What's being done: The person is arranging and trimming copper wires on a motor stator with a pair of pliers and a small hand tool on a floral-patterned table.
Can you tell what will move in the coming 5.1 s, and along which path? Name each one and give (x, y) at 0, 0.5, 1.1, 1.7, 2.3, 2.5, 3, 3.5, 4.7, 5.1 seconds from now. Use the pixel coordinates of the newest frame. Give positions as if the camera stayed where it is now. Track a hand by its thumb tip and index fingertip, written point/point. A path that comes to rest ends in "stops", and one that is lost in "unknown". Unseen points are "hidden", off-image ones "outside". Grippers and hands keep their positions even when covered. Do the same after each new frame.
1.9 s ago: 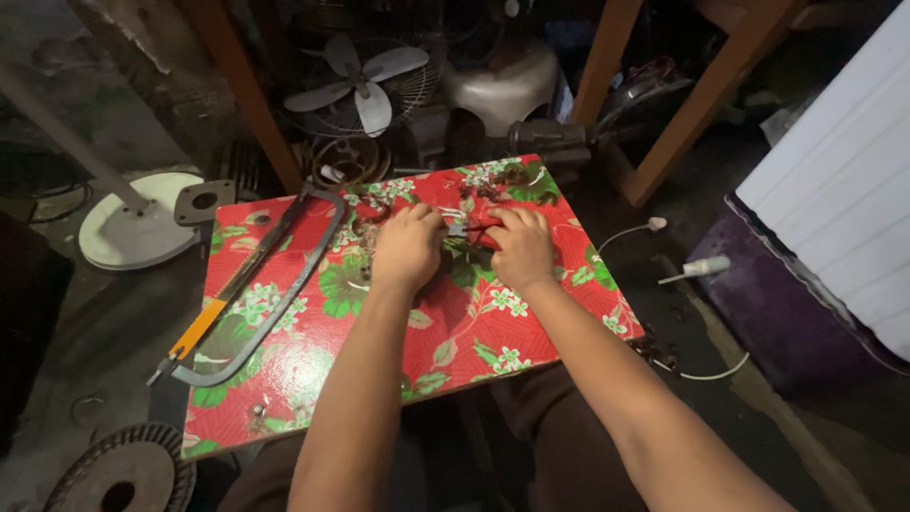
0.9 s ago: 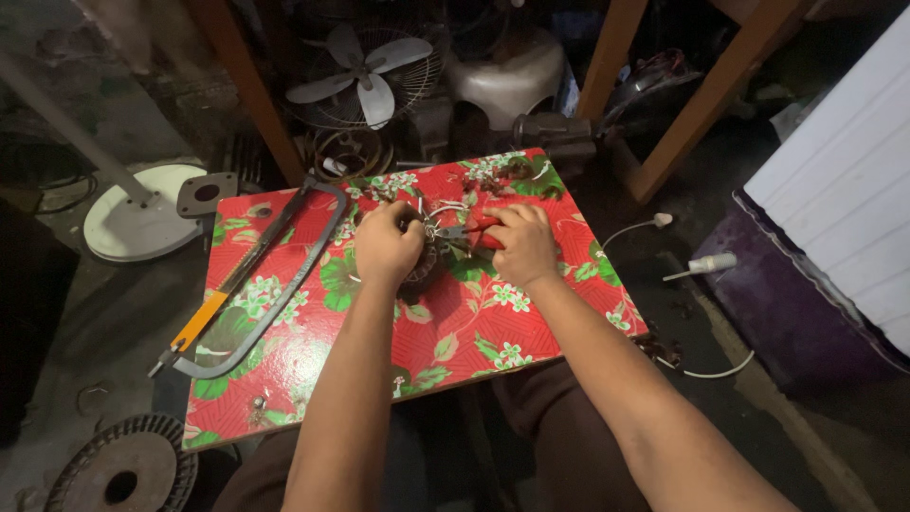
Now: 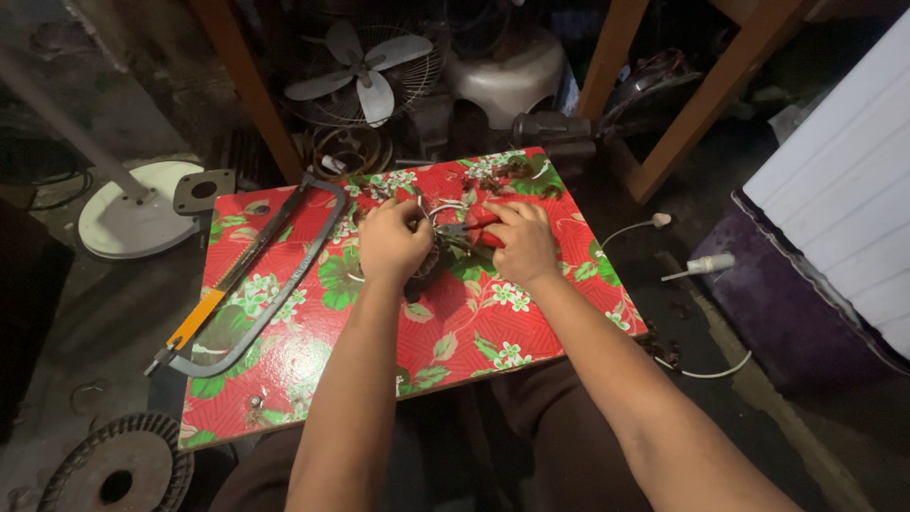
round motor stator with copper windings: (419, 256) (418, 257) (417, 255) (416, 257) (417, 256) (418, 256) (409, 256) (397, 259) (419, 256) (419, 258)
red-handled pliers: (473, 230) (473, 231) (476, 235) (473, 237) (472, 238) (472, 237) (470, 236) (470, 237) (503, 211) (524, 197)
left hand: (425, 222)/(421, 222) (434, 228)/(432, 223) (426, 220)/(422, 215) (423, 223)/(420, 215) (425, 225)/(422, 220) (427, 224)/(423, 220) (423, 218)/(417, 218) (412, 217)/(401, 219) (442, 242)/(434, 232) (436, 239)/(432, 235)
right hand: (501, 246)/(489, 232) (501, 246)/(485, 234) (505, 247)/(497, 223) (488, 253)/(491, 218) (483, 254)/(491, 224) (481, 252)/(491, 229) (481, 255)/(492, 220) (484, 257)/(493, 221) (510, 230)/(509, 206) (521, 229)/(525, 191)

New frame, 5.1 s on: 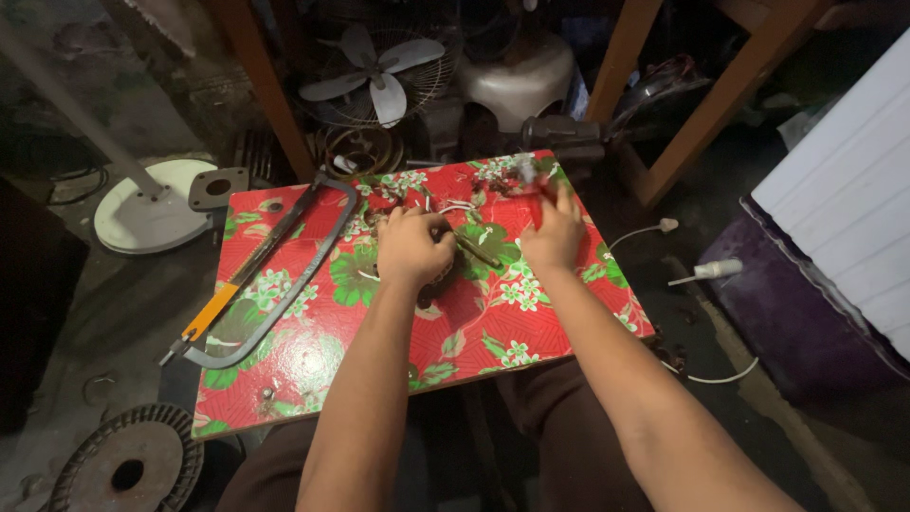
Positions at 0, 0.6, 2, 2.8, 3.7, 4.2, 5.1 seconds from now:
red-handled pliers: (536, 198) (508, 213) (489, 217) (543, 199) (501, 217) stops
left hand: (449, 237)/(445, 234) (448, 238)/(447, 232) (454, 229)/(444, 205) (428, 223)/(434, 219) (457, 233)/(447, 219) (457, 249)/(443, 230) (429, 239)/(436, 231)
right hand: (532, 229)/(537, 191) (513, 243)/(519, 220) (518, 246)/(496, 210) (532, 213)/(544, 183) (523, 240)/(504, 222) (521, 243)/(504, 227) (521, 247)/(504, 224)

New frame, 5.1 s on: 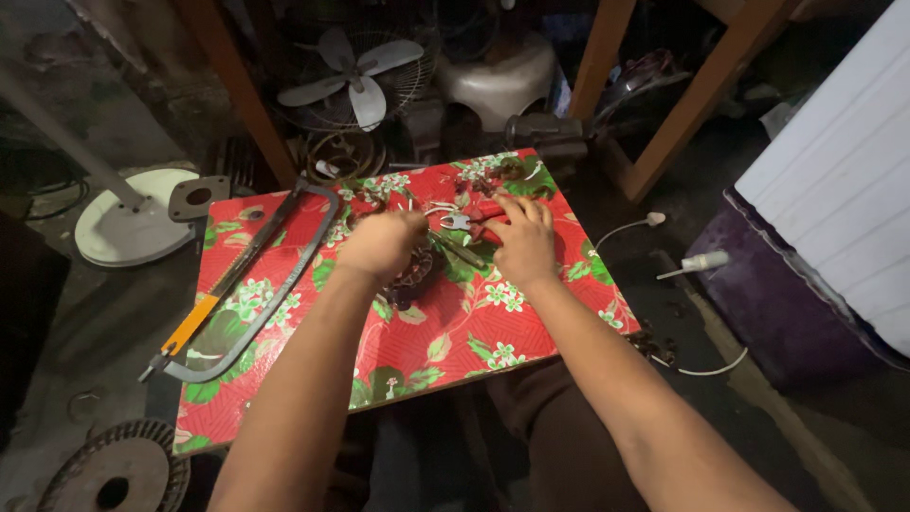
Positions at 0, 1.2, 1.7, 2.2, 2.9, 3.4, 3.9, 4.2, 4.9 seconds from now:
round motor stator with copper windings: (407, 265) (405, 256) (407, 255) (408, 254) (380, 253) (378, 250) (403, 267) (397, 258) (382, 252)
red-handled pliers: (479, 222) (485, 219) (493, 210) (493, 210) (490, 214) stops
left hand: (411, 241)/(418, 234) (410, 241)/(410, 230) (403, 257)/(399, 247) (411, 253)/(401, 230) (442, 232)/(432, 226) (427, 232)/(426, 225) (418, 205)/(410, 207) (426, 242)/(425, 233) (438, 245)/(437, 235)

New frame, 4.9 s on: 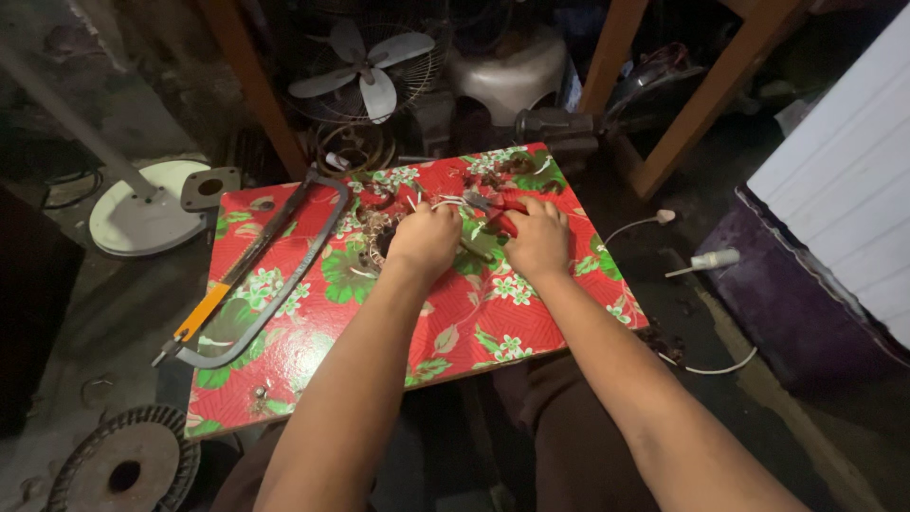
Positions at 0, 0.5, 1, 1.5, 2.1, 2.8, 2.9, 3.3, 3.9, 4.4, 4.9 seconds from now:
round motor stator with copper windings: (391, 242) (391, 244) (399, 245) (413, 237) (408, 237) stops
red-handled pliers: (499, 209) (499, 209) (498, 212) (489, 211) (483, 219) (478, 232) stops
left hand: (447, 236)/(446, 226) (431, 241)/(440, 221) (447, 269)/(423, 208) (447, 264)/(416, 204) (447, 261)/(417, 209) (447, 260)/(417, 207) (445, 259)/(416, 210) (444, 259)/(415, 208) (451, 252)/(408, 205) stops
right hand: (512, 241)/(506, 215) (510, 242)/(506, 212) (513, 241)/(506, 213) (500, 240)/(493, 215) (504, 242)/(487, 222) (504, 247)/(484, 233) (505, 246)/(484, 232) (500, 244)/(483, 231) (500, 247)/(486, 233) (499, 247)/(483, 213) (486, 246)/(486, 217)

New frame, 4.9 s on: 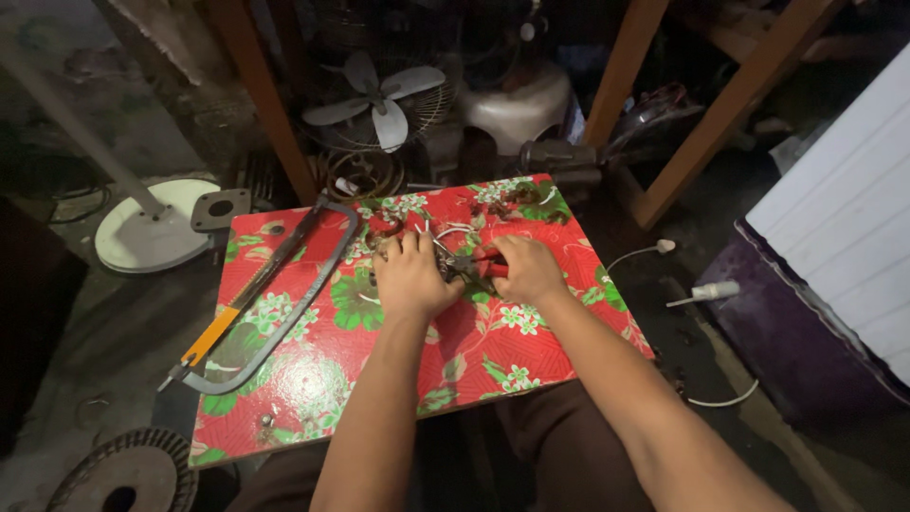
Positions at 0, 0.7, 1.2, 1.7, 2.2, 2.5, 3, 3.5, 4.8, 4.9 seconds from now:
red-handled pliers: (485, 263) (508, 242) (495, 253) (489, 253) (483, 257) (485, 262) stops
left hand: (462, 283)/(421, 237) (458, 278)/(412, 238) (446, 255)/(424, 231) (462, 285)/(428, 232) (460, 285)/(427, 235) (455, 281)/(426, 236) (457, 283)/(425, 236) (457, 282)/(425, 241) (464, 284)/(434, 239) (463, 275)/(435, 238)
right hand: (497, 276)/(497, 248) (504, 259)/(516, 232) (511, 266)/(510, 249) (512, 266)/(497, 253) (504, 271)/(491, 262) (504, 275)/(491, 264) (507, 273)/(492, 248) (499, 275)/(497, 237) (493, 279)/(497, 256) (494, 276)/(498, 252)

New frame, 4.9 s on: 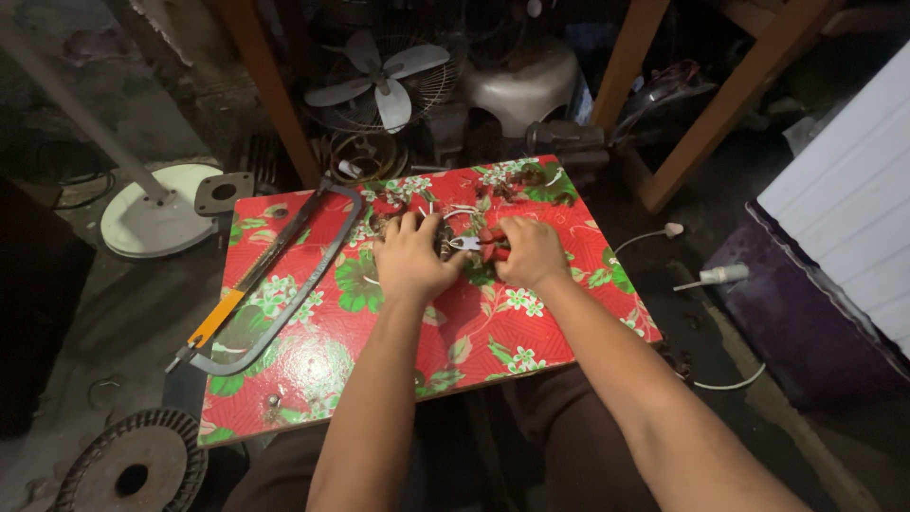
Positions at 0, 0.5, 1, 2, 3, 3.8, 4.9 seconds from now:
round motor stator with copper windings: (424, 246) (426, 246) (424, 245) (405, 247) (424, 245) stops
red-handled pliers: (488, 245) (500, 226) (514, 220) stops
thin brownish metal hand tool: (481, 257) (481, 257) (481, 257) (482, 250) (526, 206) (538, 199) (494, 208)
left hand: (465, 256)/(436, 219) (456, 240)/(440, 219) (461, 248)/(459, 225) (457, 256)/(451, 243) (437, 224)/(434, 213) (459, 279)/(412, 214) (459, 275)/(412, 211)
right hand: (497, 256)/(501, 232) (506, 246)/(518, 214) (510, 239)/(538, 200) (503, 264)/(480, 252) (515, 214)/(521, 199) (517, 206)/(535, 189) (481, 209)/(481, 205)

